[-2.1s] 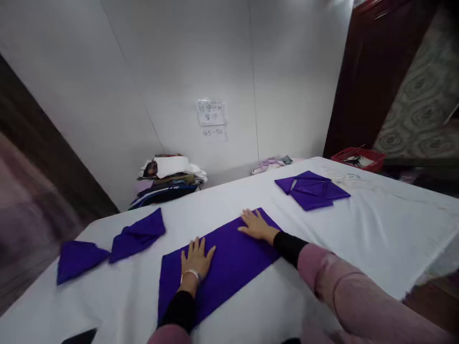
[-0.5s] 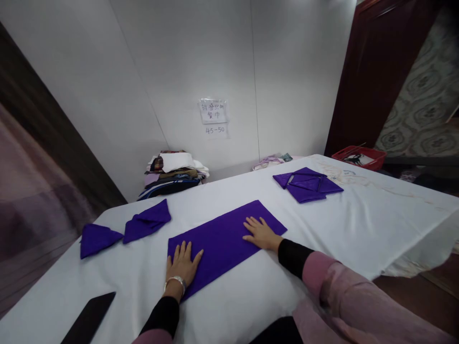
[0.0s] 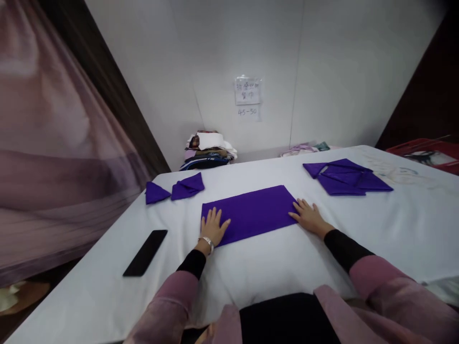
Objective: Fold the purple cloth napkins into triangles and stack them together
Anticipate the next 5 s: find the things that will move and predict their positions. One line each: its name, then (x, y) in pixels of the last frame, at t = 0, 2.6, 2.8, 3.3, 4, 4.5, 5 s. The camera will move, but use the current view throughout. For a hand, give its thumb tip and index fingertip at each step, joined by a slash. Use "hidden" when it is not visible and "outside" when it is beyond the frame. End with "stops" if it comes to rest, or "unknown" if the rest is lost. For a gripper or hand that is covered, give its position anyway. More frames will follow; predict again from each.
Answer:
left hand: (229, 220)/(221, 210) (208, 245)/(216, 235) (233, 233)/(231, 221) (209, 249)/(219, 240) (229, 234)/(225, 221) (230, 236)/(226, 223) (217, 236)/(221, 227)
right hand: (288, 212)/(291, 202) (287, 223)/(283, 207) (266, 227)/(263, 211) (288, 228)/(284, 213) (259, 233)/(256, 216) (298, 225)/(296, 212) (275, 220)/(273, 206)

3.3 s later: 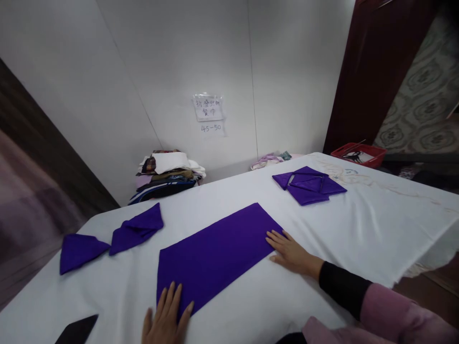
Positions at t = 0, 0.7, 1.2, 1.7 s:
left hand: (174, 324)/(189, 300) (202, 289)/(196, 270) (204, 291)/(197, 271) (185, 297)/(191, 279)
right hand: (271, 259)/(264, 239) (239, 280)/(234, 252) (281, 252)/(276, 234) (256, 253)/(252, 234)

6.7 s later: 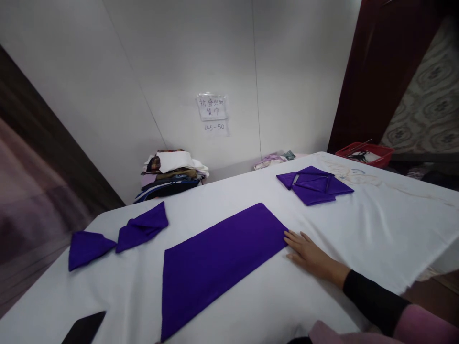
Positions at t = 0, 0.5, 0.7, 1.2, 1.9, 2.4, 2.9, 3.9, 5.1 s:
right hand: (289, 256)/(281, 239) (281, 258)/(273, 240) (289, 257)/(281, 239) (283, 256)/(270, 250) (256, 291)/(243, 272) (273, 286)/(260, 258) (271, 264)/(261, 241) (262, 213)/(265, 205) (284, 243)/(277, 240)

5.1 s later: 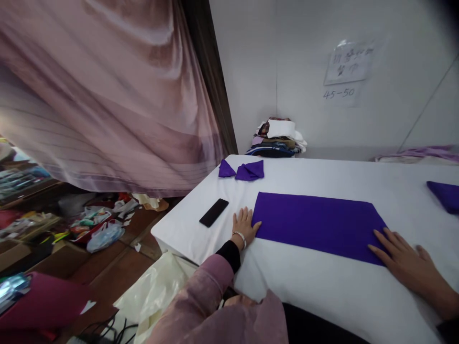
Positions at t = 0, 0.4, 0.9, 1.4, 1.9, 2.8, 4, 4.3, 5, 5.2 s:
purple cloth napkin: (319, 224) (319, 224) (317, 223) (343, 217) (313, 225) (319, 228) (304, 205) (302, 227) (333, 219) (339, 220)
left hand: (261, 222)/(252, 210) (266, 240)/(269, 227) (256, 228)/(263, 225) (256, 172)/(256, 164) (276, 198)/(274, 191) (287, 200)/(283, 193) (248, 215)/(250, 213) (253, 233)/(261, 235) (372, 245)/(390, 241) (347, 259)/(355, 252)
right hand: (382, 258)/(369, 248) (383, 270)/(373, 248) (392, 261)/(374, 248) unknown

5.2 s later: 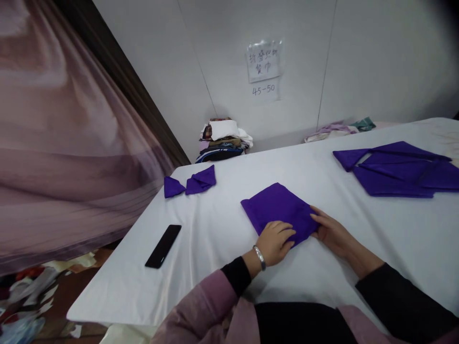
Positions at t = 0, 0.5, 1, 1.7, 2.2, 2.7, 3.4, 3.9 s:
left hand: (294, 243)/(298, 234) (284, 245)/(283, 232) (284, 252)/(285, 239) (283, 256)/(286, 243) (285, 253)/(284, 238) (261, 218)/(258, 207) (262, 205)/(254, 195) (273, 222)/(265, 207)
right hand: (312, 215)/(306, 206) (298, 201)/(298, 180) (313, 213)/(313, 197) (320, 209)/(315, 198) (309, 212)/(304, 201) (277, 272)/(265, 244) (277, 276)/(265, 244) (288, 255)/(280, 229)

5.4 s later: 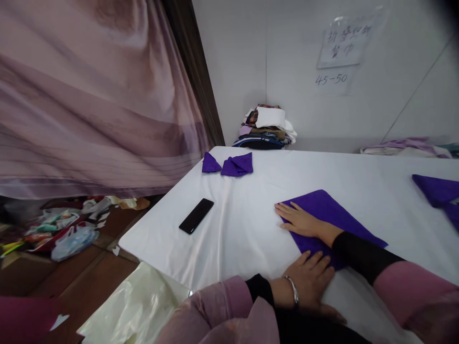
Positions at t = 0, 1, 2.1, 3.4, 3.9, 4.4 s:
purple cloth napkin: (331, 218) (331, 218) (325, 229) (306, 237) stops
left hand: (345, 322)/(336, 267) (304, 226)/(291, 208) (283, 205)/(283, 201) (279, 243)/(280, 232) (287, 218)/(278, 204) (305, 210)/(295, 195)
right hand: (282, 227)/(273, 211) (305, 209)/(304, 196) (326, 197)/(322, 196) (332, 282)/(310, 264) (289, 214)/(294, 200) (304, 215)/(309, 203)

